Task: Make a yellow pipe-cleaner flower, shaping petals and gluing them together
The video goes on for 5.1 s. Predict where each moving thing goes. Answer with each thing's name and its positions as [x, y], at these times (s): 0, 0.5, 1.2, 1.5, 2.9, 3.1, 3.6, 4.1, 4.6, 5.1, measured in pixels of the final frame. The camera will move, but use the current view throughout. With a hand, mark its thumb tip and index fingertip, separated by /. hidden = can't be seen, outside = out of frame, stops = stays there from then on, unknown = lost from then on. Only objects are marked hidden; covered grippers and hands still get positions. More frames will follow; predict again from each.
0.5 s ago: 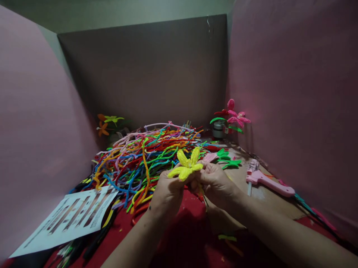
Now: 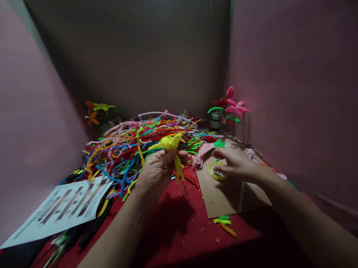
yellow pipe-cleaner flower: [172, 147] [176, 151] [192, 164] [191, 163] [188, 160] [190, 161] [183, 156] [184, 158] [191, 160] [187, 158]
yellowish roll of clear tape: [219, 172] [219, 167] [217, 182] [215, 184] [211, 174] [210, 174] [204, 174] [223, 176] [215, 185] [220, 184]
left hand: [175, 150]/[181, 152] [180, 153]/[184, 157] [198, 170]/[201, 167] [198, 169]/[197, 170] [192, 165]/[195, 162] [193, 166]/[197, 163] [186, 161]/[189, 156] [187, 162]/[189, 159] [194, 165]/[198, 162] [189, 164]/[192, 160]
right hand: [215, 165]/[213, 160] [218, 171]/[214, 158] [216, 185]/[203, 166] [215, 186]/[203, 169] [213, 161]/[209, 165] [215, 167]/[213, 162] [205, 176]/[204, 174] [227, 180]/[221, 168] [223, 191]/[216, 175] [227, 192]/[220, 175]

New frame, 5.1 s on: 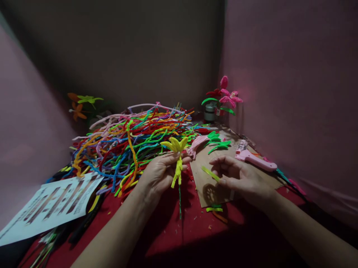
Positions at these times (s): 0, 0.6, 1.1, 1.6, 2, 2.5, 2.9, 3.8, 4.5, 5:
yellow pipe-cleaner flower: [178, 150] [185, 153] [187, 154] [188, 156] [190, 158] [195, 161] [197, 159] [199, 162] [203, 158] [200, 156]
yellowish roll of clear tape: [211, 174] [208, 177] [206, 182] [213, 182] [218, 180] [211, 180] [211, 180] [207, 179] [209, 176] [208, 175]
left hand: [181, 156]/[184, 152] [188, 160]/[190, 156] [190, 161]/[194, 159] [191, 163]/[198, 161] [194, 165]/[198, 166] [199, 165]/[197, 172] [201, 166]/[196, 172] [198, 173]/[193, 182] [200, 164]/[194, 171] [191, 174]/[197, 175]
right hand: [218, 181]/[212, 165] [212, 183]/[205, 168] [203, 177]/[192, 170] [203, 171]/[199, 175] [206, 167]/[207, 175] [198, 167]/[200, 175] [199, 166]/[191, 167] [201, 171]/[196, 166] [202, 167]/[200, 166] [201, 163]/[196, 158]

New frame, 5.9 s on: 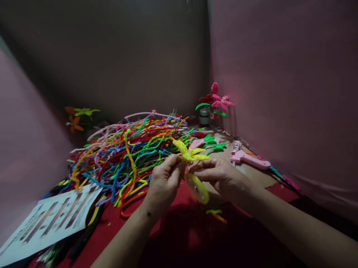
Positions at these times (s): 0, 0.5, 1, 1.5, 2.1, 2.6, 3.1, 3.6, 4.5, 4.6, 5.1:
yellowish roll of clear tape: [197, 188] [185, 190] [192, 183] [197, 183] [199, 183] [199, 186] [200, 186] [197, 187] [190, 186] [188, 189] [195, 178]
right hand: [196, 173]/[190, 172] [184, 175]/[185, 177] [189, 169]/[187, 170] [189, 168]/[187, 170] [192, 166]/[188, 167] [194, 165]/[192, 169] [191, 165]/[187, 170] [191, 171]/[186, 168] [189, 170]/[182, 168] [189, 172]/[183, 171] [191, 167]/[187, 166]

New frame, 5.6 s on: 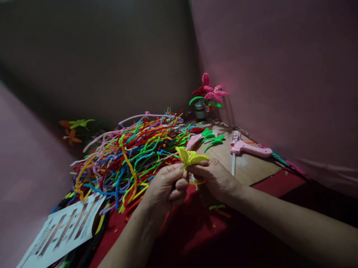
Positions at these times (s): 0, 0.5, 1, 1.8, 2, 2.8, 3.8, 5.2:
yellow pipe-cleaner flower: [189, 158] [190, 155] [189, 154] [174, 146] [168, 142] [164, 143] [165, 147] [169, 146]
yellowish roll of clear tape: [196, 179] [196, 176] [189, 171] [177, 162] [173, 160] [172, 165] hidden hidden
left hand: [185, 167]/[184, 177] [186, 164]/[186, 170] [187, 168]/[187, 171] [174, 157]/[176, 159] [164, 157]/[167, 151] [160, 157]/[162, 155] [166, 157]/[167, 161] [168, 155]/[169, 159]
right hand: [188, 168]/[188, 171] [190, 164]/[191, 168] [191, 162]/[186, 157] [177, 154]/[177, 157] [165, 150]/[168, 151] [164, 154]/[164, 159] [167, 153]/[169, 159] [169, 151]/[167, 153]

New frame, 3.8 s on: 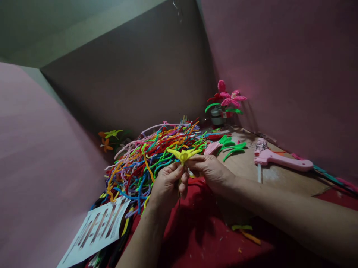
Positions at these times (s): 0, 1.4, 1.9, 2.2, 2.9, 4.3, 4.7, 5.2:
right hand: [186, 163]/[187, 169] [187, 160]/[185, 162] [189, 162]/[189, 164] [188, 163]/[187, 162] [187, 164]/[185, 164] [187, 166]/[184, 165] stops

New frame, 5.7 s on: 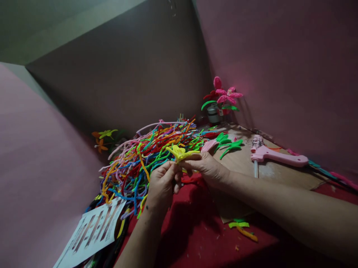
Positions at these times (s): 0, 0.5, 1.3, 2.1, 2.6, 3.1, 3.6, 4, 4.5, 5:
left hand: [178, 164]/[178, 177] [183, 168]/[183, 170] [185, 167]/[186, 172] [180, 167]/[183, 171] [181, 164]/[184, 171] [184, 167]/[187, 173] [181, 165]/[183, 170] [181, 166]/[184, 173] [181, 165]/[181, 175] [178, 165]/[182, 170]
right hand: [183, 164]/[178, 165] [182, 162]/[184, 166] [184, 160]/[182, 160] [182, 163]/[179, 165] [184, 158]/[187, 164] [185, 159]/[185, 163] [183, 159]/[183, 165] [185, 160]/[186, 166] [183, 161]/[181, 167] [183, 162]/[177, 164]

